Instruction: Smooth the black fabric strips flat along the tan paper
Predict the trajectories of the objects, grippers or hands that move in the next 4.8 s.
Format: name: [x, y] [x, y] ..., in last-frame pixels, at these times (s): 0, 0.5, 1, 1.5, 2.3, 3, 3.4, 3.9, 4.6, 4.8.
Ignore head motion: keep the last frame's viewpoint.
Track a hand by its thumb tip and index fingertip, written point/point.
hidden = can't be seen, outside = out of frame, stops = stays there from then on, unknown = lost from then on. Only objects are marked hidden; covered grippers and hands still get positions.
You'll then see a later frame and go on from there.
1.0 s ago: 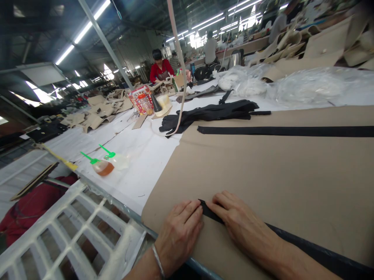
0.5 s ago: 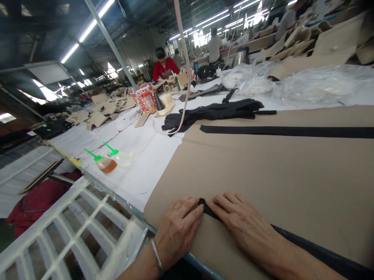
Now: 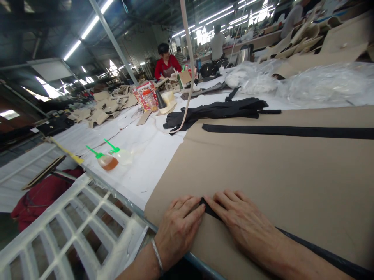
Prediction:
black fabric strip: [289, 236] [286, 234] [217, 213] [215, 214] [232, 222] [234, 222] [249, 229] [278, 242] [311, 257] [329, 268]
left hand: [199, 217]/[208, 208] [198, 216]/[207, 207] [195, 216]/[205, 207] [196, 217]/[206, 209] [209, 208]/[221, 211] [211, 215]/[227, 209] [212, 217]/[233, 211] [208, 217]/[238, 214] [195, 209]/[211, 203] [289, 256]/[318, 253]
right hand: [225, 212]/[207, 204] [224, 213]/[207, 202] [229, 212]/[206, 197] [226, 210]/[207, 204] [234, 215]/[229, 220] [248, 224]/[239, 227] [266, 234]/[256, 235] [309, 251]/[294, 256] [351, 270]/[321, 266] [340, 266]/[323, 265]

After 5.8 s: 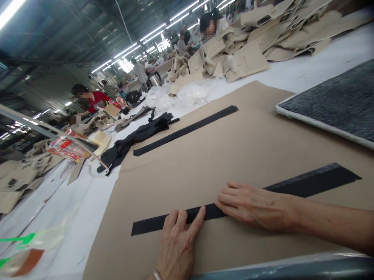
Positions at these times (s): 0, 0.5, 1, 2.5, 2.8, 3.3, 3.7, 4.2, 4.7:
black fabric strip: [217, 210] [229, 208] [239, 206] [221, 211] [223, 211] [238, 208] [244, 208] [251, 207] [253, 207]
left hand: [182, 228]/[204, 205] [195, 222]/[213, 207] [221, 217]/[233, 201] [251, 212]/[266, 195] [248, 209]/[274, 193] [274, 207]/[296, 194] [278, 208]/[300, 190] [291, 205]/[315, 188] [293, 205]/[316, 186]
right hand: [227, 208]/[229, 213] [245, 207]/[245, 212] [253, 204]/[252, 207] [289, 199]/[279, 200] [310, 196]/[295, 198] [325, 196]/[309, 197] [355, 193]/[331, 194] outside/[346, 189] outside/[359, 183]

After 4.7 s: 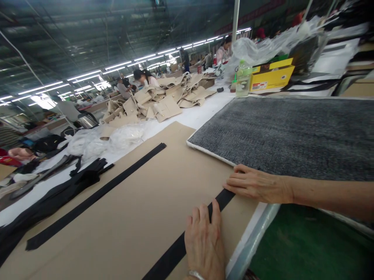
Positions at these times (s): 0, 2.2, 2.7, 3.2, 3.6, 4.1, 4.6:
black fabric strip: [179, 249] outside outside [117, 238] [102, 268] [56, 271] [114, 196]
left hand: [207, 225]/[213, 201] outside outside outside outside outside [26, 240]/[26, 241]

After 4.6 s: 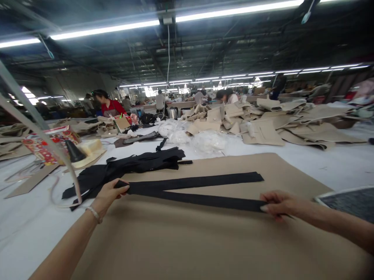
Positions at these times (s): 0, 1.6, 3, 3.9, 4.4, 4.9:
black fabric strip: [196, 199] [201, 182] stops

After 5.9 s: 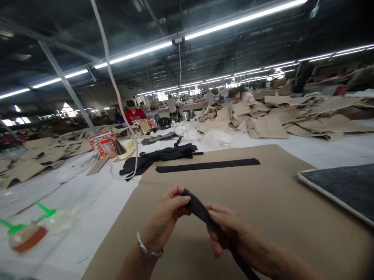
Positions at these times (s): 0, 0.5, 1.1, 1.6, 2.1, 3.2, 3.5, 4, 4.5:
black fabric strip: [231, 249] [242, 238] [221, 231] [202, 229] [203, 228] [178, 241] [177, 239] [152, 231] [192, 228]
left hand: [192, 197]/[186, 198] [164, 216]/[157, 214] [155, 227]/[149, 223] [146, 234]/[151, 222] [148, 249]/[157, 233] [142, 248]/[151, 231] [140, 242]/[147, 229] [138, 243]/[146, 235] [138, 243]/[145, 235]

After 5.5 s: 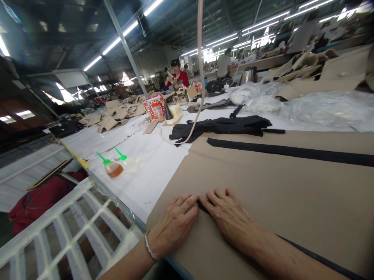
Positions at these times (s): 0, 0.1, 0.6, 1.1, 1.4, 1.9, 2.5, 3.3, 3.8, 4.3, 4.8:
black fabric strip: [280, 237] [288, 241] [217, 213] [216, 214] [219, 215] [228, 220] [231, 222] [250, 232] [266, 240] [310, 265] outside
left hand: [192, 213]/[201, 206] [191, 212]/[201, 206] [196, 205]/[208, 201] [198, 206]/[212, 202] [199, 208]/[214, 204] [199, 209]/[217, 204] [198, 208]/[218, 206] [220, 222]/[238, 215] [220, 224]/[244, 219] [226, 223]/[251, 222] [272, 255]/[305, 252]
right hand: [217, 210]/[201, 199] [221, 210]/[204, 197] [223, 210]/[220, 215] [223, 212]/[219, 215] [227, 215]/[220, 217] [236, 218]/[228, 220] [239, 222]/[232, 223] [258, 234]/[253, 234] [283, 245]/[273, 245] [336, 271]/[318, 272] outside

